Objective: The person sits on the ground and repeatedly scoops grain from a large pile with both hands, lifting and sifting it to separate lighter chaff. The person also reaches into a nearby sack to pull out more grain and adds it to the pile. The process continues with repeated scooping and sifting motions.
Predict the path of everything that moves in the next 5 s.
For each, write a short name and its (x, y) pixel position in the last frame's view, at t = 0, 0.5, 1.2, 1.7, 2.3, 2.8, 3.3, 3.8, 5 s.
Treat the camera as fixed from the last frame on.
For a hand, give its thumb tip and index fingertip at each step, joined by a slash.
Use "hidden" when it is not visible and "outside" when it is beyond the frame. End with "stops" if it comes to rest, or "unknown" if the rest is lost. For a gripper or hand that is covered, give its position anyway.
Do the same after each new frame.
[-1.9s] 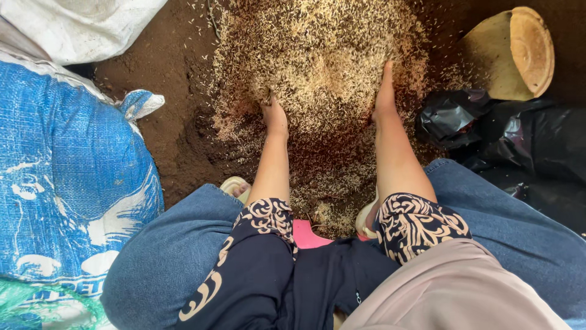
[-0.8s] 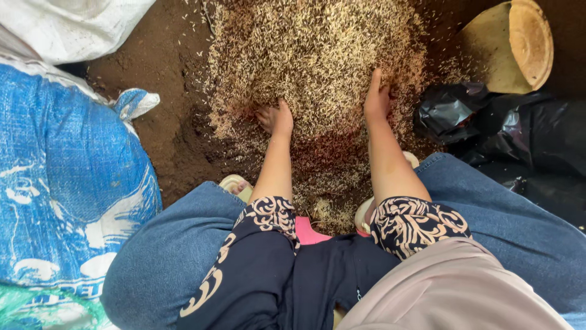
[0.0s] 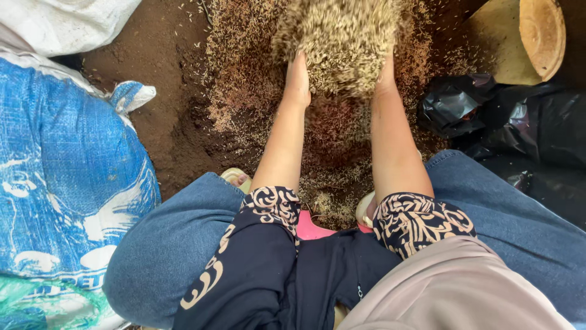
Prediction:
pile of grain and chaff: (330, 55) (319, 58) (324, 62) (325, 57) (317, 65) (320, 69) (323, 64) (324, 67) (315, 40)
left hand: (303, 52)/(304, 53) (286, 54)/(273, 54) (305, 80)/(293, 96) (297, 39)/(298, 36) (321, 131)/(296, 126) (308, 95)/(288, 85) (303, 118)/(277, 127) (300, 64)/(292, 67) (286, 43)/(266, 30)
right hand: (390, 34)/(376, 33) (401, 29)/(395, 32) (378, 74)/(378, 81) (404, 13)/(399, 0) (328, 119)/(326, 116) (361, 60)/(353, 46) (360, 107)/(379, 112) (372, 45)/(374, 49) (333, 13)/(346, 13)

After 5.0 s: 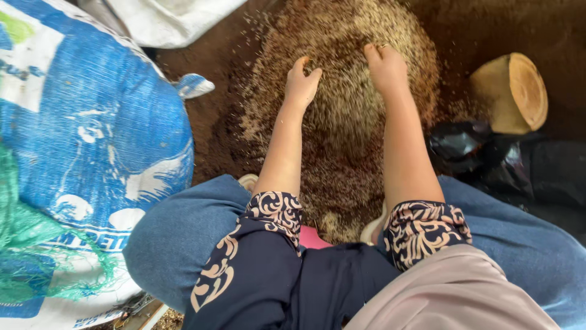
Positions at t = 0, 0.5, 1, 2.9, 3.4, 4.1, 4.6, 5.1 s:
white and blue woven grain sack: (174, 16) outside outside hidden hidden (170, 31) (176, 60) (176, 60)
left hand: (321, 68)/(305, 56) outside outside unknown
right hand: (366, 50)/(375, 53) (338, 77)/(353, 60) (330, 54)/(340, 40) unknown

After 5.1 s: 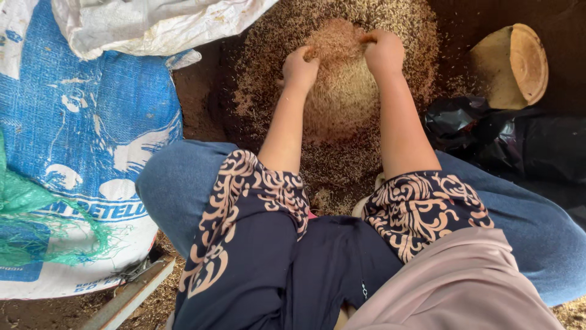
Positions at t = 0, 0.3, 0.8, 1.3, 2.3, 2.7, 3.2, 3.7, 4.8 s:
white and blue woven grain sack: (156, 20) (156, 20) outside outside outside outside outside outside outside
left hand: (315, 57)/(309, 46) (278, 4)/outside outside outside outside outside (348, 27)/(348, 21) (291, 36)/(279, 43) (251, 25)/(244, 19)
right hand: (371, 40)/(363, 40) (322, 8)/outside outside outside outside outside (374, 13)/(382, 13) (352, 26)/(347, 13) outside

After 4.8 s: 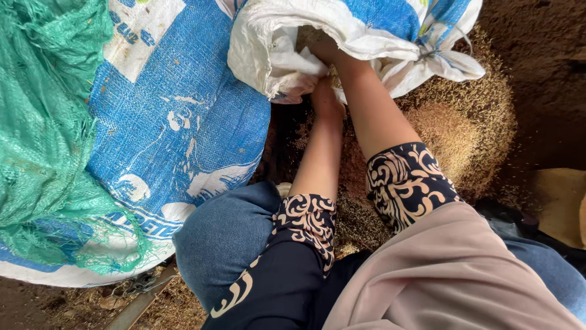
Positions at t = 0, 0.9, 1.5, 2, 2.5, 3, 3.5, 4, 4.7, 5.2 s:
white and blue woven grain sack: (343, 41) (355, 37) outside outside (254, 17) (273, 24) stops
pile of grain and chaff: (417, 128) (417, 128) (417, 128) (417, 128) (417, 128) (402, 150) (416, 149) (402, 152) (397, 152) (424, 138)
left hand: (331, 76)/(324, 67) (350, 77)/(353, 78) outside unknown
right hand: (316, 27)/(319, 19) (438, 125)/(454, 116) (426, 119)/(432, 109) (420, 115)/(423, 105) (447, 126)/(449, 115) (458, 189)/(459, 193) (449, 183)/(433, 180) (450, 172)/(453, 166) (386, 181)/(375, 178) (490, 167)/(493, 164)

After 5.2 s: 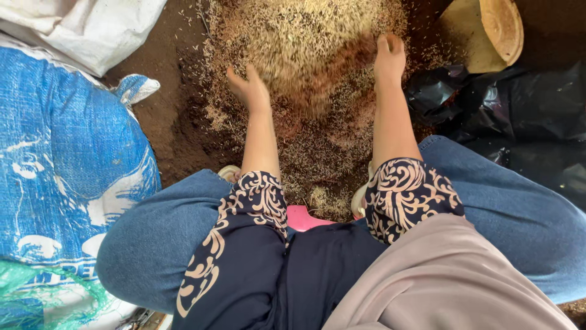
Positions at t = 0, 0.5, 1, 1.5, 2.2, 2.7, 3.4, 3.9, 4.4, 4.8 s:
pile of grain and chaff: (309, 50) (307, 53) (309, 64) (304, 61) (303, 52) (304, 70) (306, 62) (305, 89) stops
left hand: (250, 62)/(227, 65) (258, 84)/(253, 95) (281, 76)/(283, 78) (256, 78)/(241, 84) (250, 69)/(241, 70) (248, 100)/(229, 109) (284, 66)/(283, 71) (272, 116)/(249, 126) (304, 83)/(285, 90) (273, 114)/(265, 114)
right hand: (382, 38)/(388, 33) (368, 67)/(366, 76) (357, 47)/(355, 54) (368, 41)/(368, 40) (282, 41)/(287, 19) (369, 74)/(382, 70) (342, 32)/(348, 37) (358, 91)/(366, 94) (335, 78)/(342, 83) (347, 93)/(363, 90)

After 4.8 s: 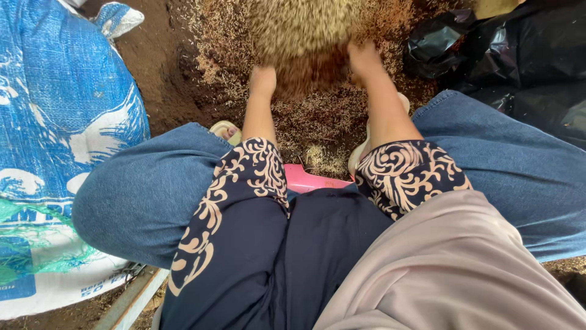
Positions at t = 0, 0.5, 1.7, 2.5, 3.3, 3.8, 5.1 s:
pile of grain and chaff: (307, 35) (305, 36) (307, 4) (314, 11) (309, 10) (311, 20) (315, 8)
left hand: (271, 66)/(261, 67) (301, 110)/(282, 111) (258, 46)/(241, 56) (281, 34)/(296, 38) outside (267, 31)/(253, 47) (241, 11)/(212, 33)
right hand: (351, 43)/(368, 42) (316, 86)/(337, 94) (373, 5)/(379, 26) outside outside outside/(376, 20) outside

